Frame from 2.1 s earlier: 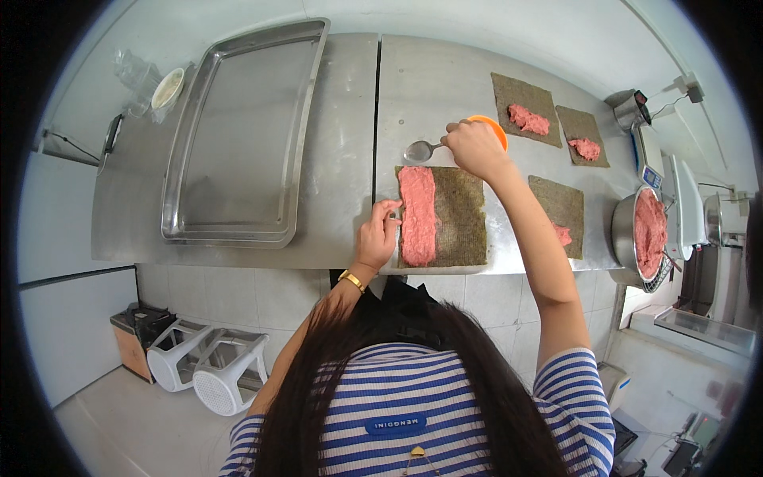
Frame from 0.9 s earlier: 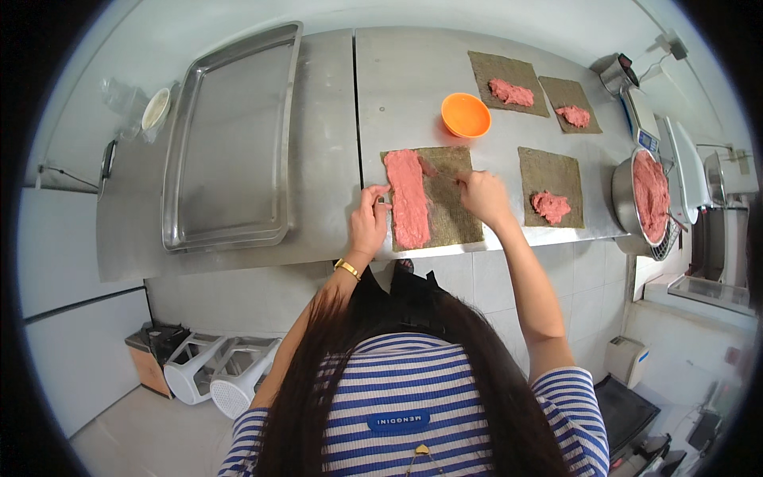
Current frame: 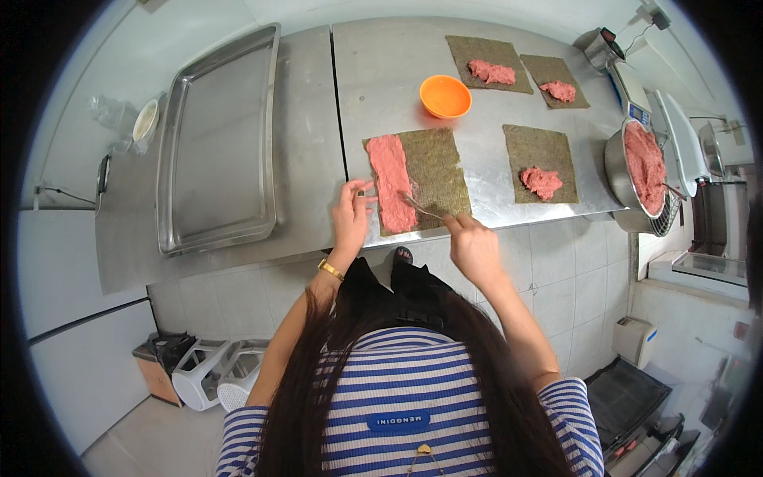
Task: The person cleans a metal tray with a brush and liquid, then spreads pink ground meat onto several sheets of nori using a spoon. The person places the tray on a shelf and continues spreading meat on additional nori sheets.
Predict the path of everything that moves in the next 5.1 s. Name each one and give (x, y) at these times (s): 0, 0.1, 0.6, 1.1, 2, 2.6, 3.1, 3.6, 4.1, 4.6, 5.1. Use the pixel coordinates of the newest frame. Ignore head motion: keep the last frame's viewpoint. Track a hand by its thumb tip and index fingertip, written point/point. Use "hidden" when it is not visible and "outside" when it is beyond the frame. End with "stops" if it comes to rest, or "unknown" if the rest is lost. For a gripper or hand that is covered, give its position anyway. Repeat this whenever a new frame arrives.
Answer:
metal spoon: (418, 206) (413, 215) (411, 181) (409, 228) (393, 129) (399, 147) (405, 185) (396, 126) (406, 134) (398, 122) (419, 123)
right hand: (457, 236)/(451, 222) (445, 243)/(444, 229) (455, 208)/(449, 197) (443, 245)/(439, 234) (431, 133)/(423, 126) (439, 144)/(429, 137) (445, 182)/(432, 174) (437, 128)/(430, 121) (442, 133)/(440, 131) (437, 120)/(435, 119) (445, 110)/(443, 107)

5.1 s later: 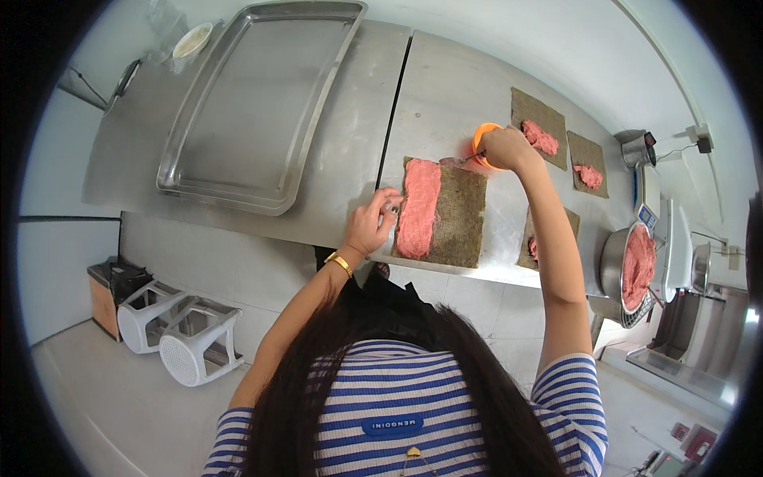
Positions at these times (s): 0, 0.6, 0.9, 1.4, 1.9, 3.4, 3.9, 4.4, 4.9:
metal spoon: (460, 160) (438, 152) (420, 147) (431, 200) (427, 204) (437, 220) (450, 212) (424, 219) (415, 231)
left hand: (387, 212)/(393, 193) (391, 211)/(394, 193) (392, 212)/(394, 194) (386, 209)/(392, 193) (383, 205)/(390, 192) (377, 209)/(381, 201) stops
right hand: (489, 157)/(487, 154) (464, 140)/(460, 143) (455, 134)/(442, 139) (470, 191)/(463, 187) (463, 213)/(459, 214) (452, 247)/(448, 241) (466, 237)/(461, 230) (441, 251)/(438, 236) (432, 259)/(436, 251)

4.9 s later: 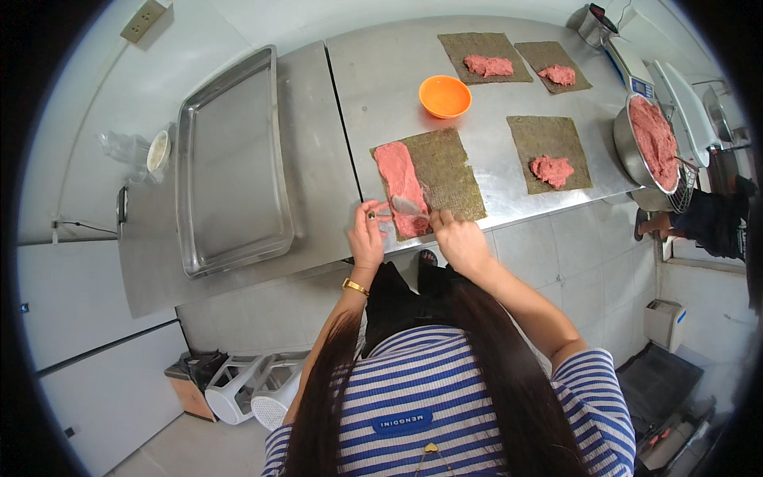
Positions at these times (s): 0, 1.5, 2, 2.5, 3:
metal spoon: (412, 211) (434, 226) (430, 220) (441, 228) (415, 173)
right hand: (441, 229)/(441, 220) (465, 234)/(466, 232) (463, 227)/(465, 228) (472, 233)/(474, 230) (447, 177)/(448, 175)

